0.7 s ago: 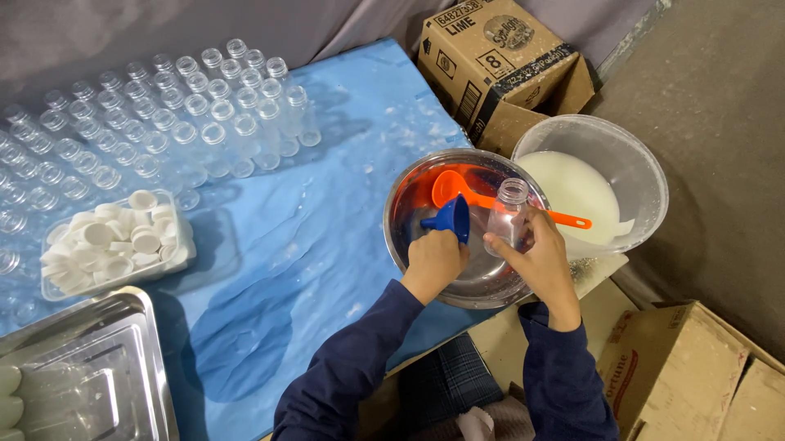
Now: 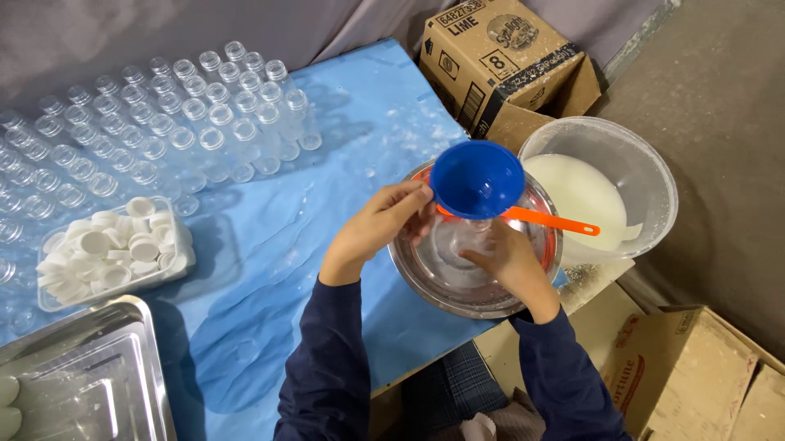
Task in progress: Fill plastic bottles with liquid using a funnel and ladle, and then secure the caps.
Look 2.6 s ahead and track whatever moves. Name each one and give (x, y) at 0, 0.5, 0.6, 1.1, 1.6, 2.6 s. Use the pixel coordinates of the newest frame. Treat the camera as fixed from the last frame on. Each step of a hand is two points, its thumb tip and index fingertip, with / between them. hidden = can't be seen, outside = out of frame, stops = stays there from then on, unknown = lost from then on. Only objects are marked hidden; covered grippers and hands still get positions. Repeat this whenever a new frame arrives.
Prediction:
blue plastic funnel: (477, 180) (488, 207) (489, 208) (488, 216) (486, 211) (485, 211)
clear plastic bottle: (476, 233) (480, 245) (480, 246) (477, 252) stops
orange plastic ladle: (513, 213) (513, 213) (513, 213) (533, 217) (537, 220) (608, 199)
left hand: (427, 188)/(426, 216) (453, 203)/(449, 230) (452, 205)/(450, 231) (450, 209)/(448, 230) (449, 211)/(446, 232) (447, 221)/(448, 236)
right hand: (462, 253)/(481, 226) (459, 253)/(473, 220) (459, 254)/(474, 225) (567, 227)/(601, 212) (577, 222)/(556, 215) (617, 209)/(615, 201)

